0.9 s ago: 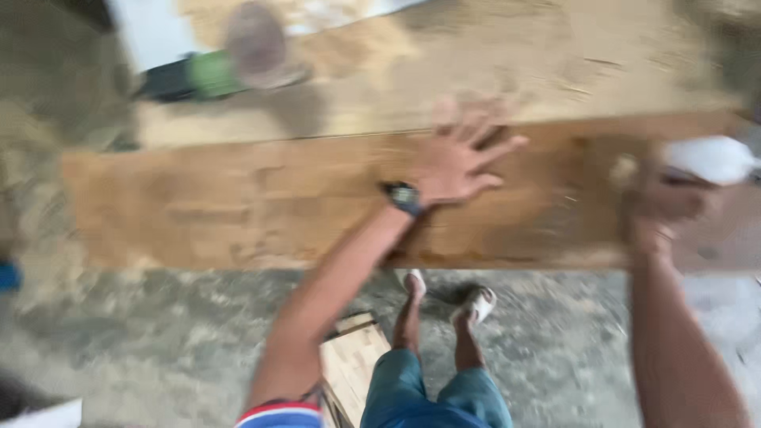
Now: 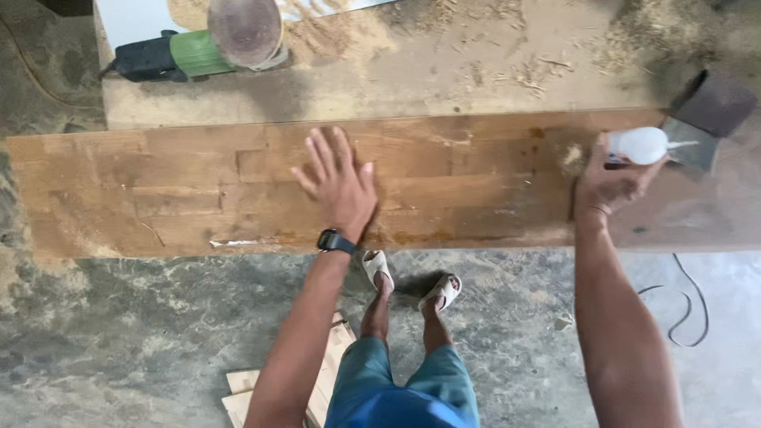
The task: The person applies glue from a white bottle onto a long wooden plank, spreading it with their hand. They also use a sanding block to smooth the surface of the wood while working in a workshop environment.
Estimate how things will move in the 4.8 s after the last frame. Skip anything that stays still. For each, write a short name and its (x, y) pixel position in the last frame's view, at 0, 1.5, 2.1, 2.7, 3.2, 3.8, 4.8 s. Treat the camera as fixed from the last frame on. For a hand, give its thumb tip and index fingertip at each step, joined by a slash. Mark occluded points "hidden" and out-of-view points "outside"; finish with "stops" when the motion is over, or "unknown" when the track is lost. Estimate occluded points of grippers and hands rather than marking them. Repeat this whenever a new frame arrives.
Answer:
white glue bottle: (636, 146) (514, 193) (515, 192) (508, 193) (497, 192) (488, 190) (532, 194)
right hand: (605, 135)/(664, 145) (498, 208)/(526, 196) (500, 207)/(524, 194) (494, 208)/(518, 189) (483, 209)/(506, 178) (472, 208)/(497, 169) (513, 210)/(542, 188)

